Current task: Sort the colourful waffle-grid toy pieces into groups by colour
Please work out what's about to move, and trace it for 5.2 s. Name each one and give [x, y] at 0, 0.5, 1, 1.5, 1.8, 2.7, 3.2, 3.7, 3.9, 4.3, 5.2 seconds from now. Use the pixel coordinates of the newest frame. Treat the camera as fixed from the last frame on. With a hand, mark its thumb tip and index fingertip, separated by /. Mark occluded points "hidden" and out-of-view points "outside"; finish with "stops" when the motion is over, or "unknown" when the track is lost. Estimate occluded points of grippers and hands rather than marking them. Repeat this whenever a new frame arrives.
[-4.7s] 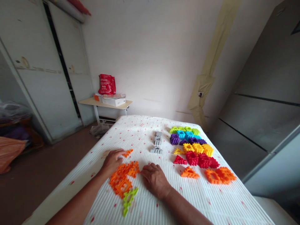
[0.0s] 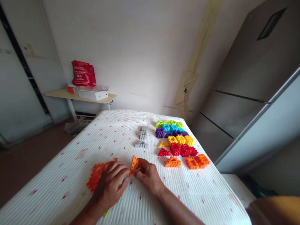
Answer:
orange triangular waffle piece: [135, 164] [139, 169] [135, 167] [133, 167] [149, 165] [171, 162] [172, 162] [171, 163] [171, 163] [170, 163] [173, 163]
left hand: [126, 175]/[131, 174] [121, 172]/[126, 171] [117, 171]/[124, 171] [117, 171]/[122, 170] [117, 171]/[121, 169] [117, 171]/[122, 170] [118, 171]/[122, 170] [118, 171]/[122, 170] [117, 171]/[122, 170] [103, 165]/[109, 162] [115, 168]/[119, 168]
right hand: [134, 172]/[132, 166] [145, 176]/[139, 160] [147, 175]/[140, 159] [138, 168]/[137, 166] [153, 169]/[147, 158] [178, 162]/[168, 154] [178, 167]/[167, 153] [171, 167]/[166, 157] [171, 166]/[166, 158] [173, 166]/[167, 157] [154, 173]/[149, 171]

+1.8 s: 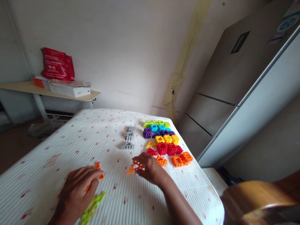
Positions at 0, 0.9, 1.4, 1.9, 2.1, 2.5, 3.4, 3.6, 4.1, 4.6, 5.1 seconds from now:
orange triangular waffle piece: [135, 167] [158, 162] [158, 162] [157, 163] [157, 163] [156, 163] [159, 163] stops
orange triangular waffle piece: hidden hidden hidden hidden hidden [94, 172] [101, 171] [105, 167] [121, 166] [119, 168] [117, 170]
left hand: [97, 177]/[103, 175] [98, 177]/[103, 176] [99, 177]/[104, 175] [98, 177]/[104, 175] [98, 177]/[103, 175] [80, 172]/[87, 168] [95, 174]/[100, 173] [99, 170]/[103, 169] [115, 167]/[120, 165] [131, 167]/[133, 166] [150, 163]/[156, 159]
right hand: [139, 170]/[133, 160] [164, 162]/[155, 154] [164, 166]/[154, 153] [157, 166]/[153, 157] [157, 165]/[153, 158] [159, 165]/[153, 157] [139, 174]/[134, 173] [126, 189]/[126, 190] [154, 163]/[150, 159] [164, 166]/[161, 156] [165, 166]/[160, 159]

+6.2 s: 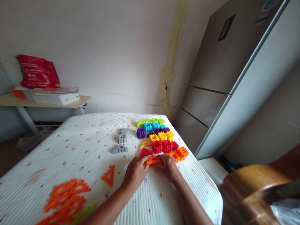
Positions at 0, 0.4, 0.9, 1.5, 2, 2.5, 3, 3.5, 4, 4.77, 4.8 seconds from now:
orange triangular waffle piece: [109, 176] [109, 176] [109, 176] [109, 176] [114, 173] [119, 170] [118, 170] [125, 165] [152, 161] stops
left hand: [145, 164]/[149, 157] [146, 164]/[151, 158] [146, 165]/[150, 158] [146, 165]/[151, 160] [122, 170]/[120, 171] [108, 177]/[118, 166] [108, 177]/[113, 177] [112, 173]/[115, 168] [111, 171]/[114, 170] [111, 169]/[112, 167] [110, 167]/[111, 165]
right hand: [157, 164]/[155, 161] [155, 163]/[154, 158] [155, 164]/[154, 156] [156, 163]/[154, 158] [158, 165]/[154, 159] [136, 182]/[130, 181] [127, 174]/[121, 170] [132, 167]/[127, 162] [159, 160]/[157, 157] stops

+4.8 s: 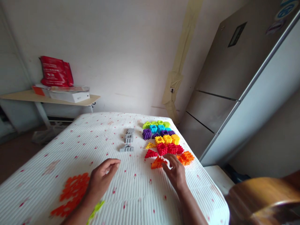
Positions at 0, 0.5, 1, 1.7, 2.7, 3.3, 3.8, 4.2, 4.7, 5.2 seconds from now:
orange triangular waffle piece: hidden [85, 182] [89, 181] [106, 161] [116, 168] [117, 182] [119, 184] [153, 163] [158, 163] [158, 163]
lime green triangular waffle piece: [96, 210] [96, 210] [83, 215] [109, 182] stops
left hand: [119, 164]/[119, 163] [82, 159]/[86, 158] [76, 187]/[84, 179] [98, 167]/[100, 166] [118, 172]/[122, 172] [106, 173]/[110, 173] stops
right hand: [165, 163]/[163, 157] [153, 175]/[148, 174] outside/[94, 221] [123, 182]/[119, 185] [126, 173]/[118, 169] [124, 179]/[121, 181] [123, 188]/[118, 180] [153, 167]/[150, 159] [163, 162]/[159, 157] [164, 164]/[158, 158]

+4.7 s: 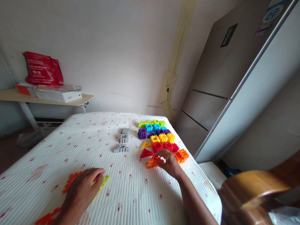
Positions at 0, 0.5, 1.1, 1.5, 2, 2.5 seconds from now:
lime green triangular waffle piece: [104, 182] [104, 182] [102, 181] [104, 180] [109, 175] [118, 179]
left hand: [101, 174]/[103, 173] [101, 174]/[104, 173] [101, 185]/[100, 184] [101, 182]/[105, 177] [107, 177]/[107, 171] [112, 184]/[115, 177]
right hand: [159, 162]/[154, 156] [159, 163]/[153, 157] [139, 176]/[131, 174] [130, 190]/[124, 189] [132, 184]/[125, 184] [126, 186]/[125, 177]

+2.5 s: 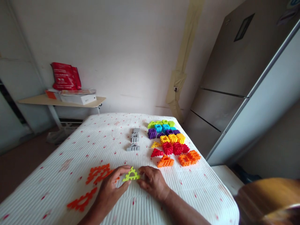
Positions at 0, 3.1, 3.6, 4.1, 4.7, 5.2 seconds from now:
lime green triangular waffle piece: [132, 175] [151, 124] stops
orange square waffle piece: [111, 178] [111, 178] [111, 178] [111, 178] [111, 178] [116, 172]
right hand: [139, 182]/[138, 174] [152, 125]/[150, 121] [154, 120]/[151, 114] [145, 141]/[141, 138] [116, 189]/[119, 175] [119, 179]/[121, 179]

